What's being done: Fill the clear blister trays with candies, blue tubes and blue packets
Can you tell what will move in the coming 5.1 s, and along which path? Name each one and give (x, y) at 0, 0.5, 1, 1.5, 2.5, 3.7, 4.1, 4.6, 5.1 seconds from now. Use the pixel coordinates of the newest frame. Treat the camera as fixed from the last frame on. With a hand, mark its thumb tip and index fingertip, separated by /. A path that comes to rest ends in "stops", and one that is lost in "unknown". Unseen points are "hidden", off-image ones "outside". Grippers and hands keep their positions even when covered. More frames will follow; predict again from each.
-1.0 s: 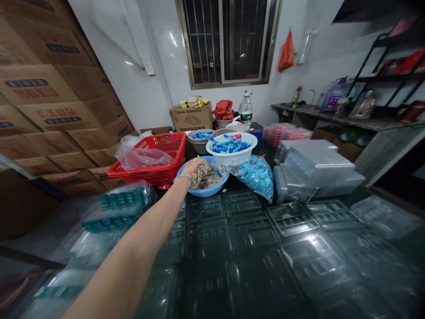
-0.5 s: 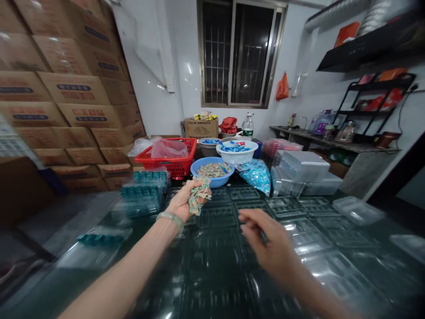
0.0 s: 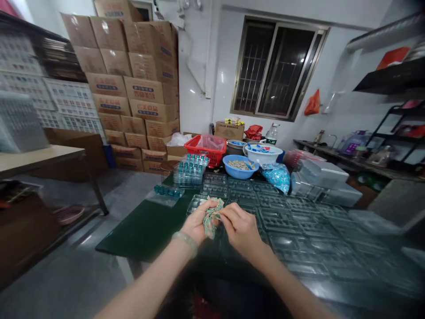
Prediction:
handful of green-and-beige wrapped candies: (212, 217) (200, 212) (197, 209) (197, 209) (201, 212) (194, 221) (195, 221) (191, 220) (181, 221)
green-and-beige wrapped candy: hidden (211, 206) (201, 201) (208, 198) (214, 198) (211, 194) (201, 199) (195, 201) (203, 193)
left hand: (219, 203)/(217, 202) (204, 199)/(203, 200) (199, 199)/(201, 198) (198, 199)/(201, 198) (204, 200)/(208, 199) (200, 210)/(198, 205) (199, 210)/(198, 205) (198, 208)/(197, 206) (184, 210)/(182, 204)
right hand: (224, 217)/(217, 218) (221, 207)/(219, 212) (208, 211)/(203, 208) (217, 207)/(215, 205) (221, 203)/(220, 199) (219, 199)/(217, 196) (208, 206)/(209, 204) (204, 211)/(205, 209) (211, 197)/(213, 196)

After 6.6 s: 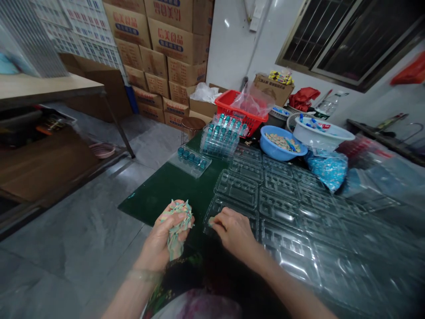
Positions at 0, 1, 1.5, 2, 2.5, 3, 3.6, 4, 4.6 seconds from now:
handful of green-and-beige wrapped candies: (178, 225) (188, 230) (173, 230) (191, 234) (204, 232) (208, 223) (210, 226) (209, 226) (209, 220)
left hand: (188, 213)/(184, 203) (200, 221)/(198, 208) (182, 218)/(179, 205) (203, 221)/(203, 207) (218, 229)/(224, 214) (218, 213)/(221, 203) (220, 214)/(222, 209) (219, 207)/(219, 204) (215, 200)/(215, 199)
right hand: (218, 223)/(215, 227) (205, 214)/(203, 220) (220, 212)/(220, 218) (218, 209)/(216, 213) (221, 205)/(217, 210) (226, 196)/(220, 199) (229, 201)/(223, 202) (237, 192)/(233, 196) (231, 212)/(227, 203)

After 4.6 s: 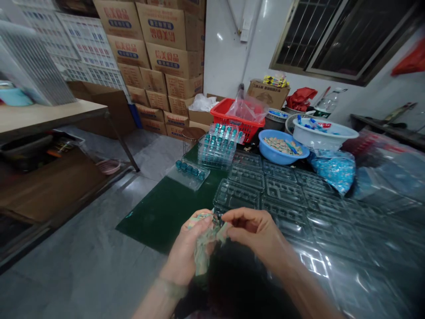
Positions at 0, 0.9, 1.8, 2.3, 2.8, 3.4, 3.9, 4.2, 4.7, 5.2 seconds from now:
handful of green-and-beige wrapped candies: (205, 239) (206, 233) (213, 237) (211, 238) (212, 241) (214, 243) (215, 242) (217, 249) (220, 249) (186, 244)
left hand: (211, 217)/(211, 215) (214, 220)/(213, 216) (216, 215)/(218, 213) (219, 220)/(217, 217) (220, 223)/(219, 215) (220, 223)/(222, 221) (222, 223)/(222, 222) (232, 239)/(228, 232) (234, 238)/(231, 231) (198, 226)/(195, 221)
right hand: (225, 232)/(221, 221) (224, 234)/(217, 226) (228, 224)/(224, 223) (224, 217)/(223, 219) (226, 218)/(224, 219) (227, 219)/(224, 221) (229, 219)/(227, 221) (239, 240)/(239, 242) (231, 237)/(229, 237) (246, 198)/(251, 194)

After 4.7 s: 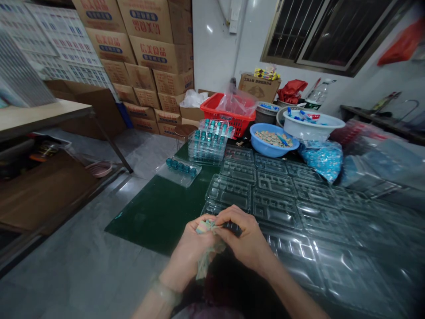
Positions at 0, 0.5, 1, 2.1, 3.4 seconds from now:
handful of green-and-beige wrapped candies: (209, 244) (174, 242) (171, 234) (172, 234) (178, 226)
green-and-beige wrapped candy: hidden (235, 193) (229, 168) (210, 192) (209, 193)
left hand: (223, 232)/(220, 226) (186, 222)/(184, 219) (183, 215)/(181, 213) (183, 217)/(180, 212) (183, 208)/(184, 204)
right hand: (219, 231)/(216, 232) (234, 192)/(239, 188) (228, 169)/(232, 166) (214, 184)/(211, 189) (213, 190)/(215, 195)

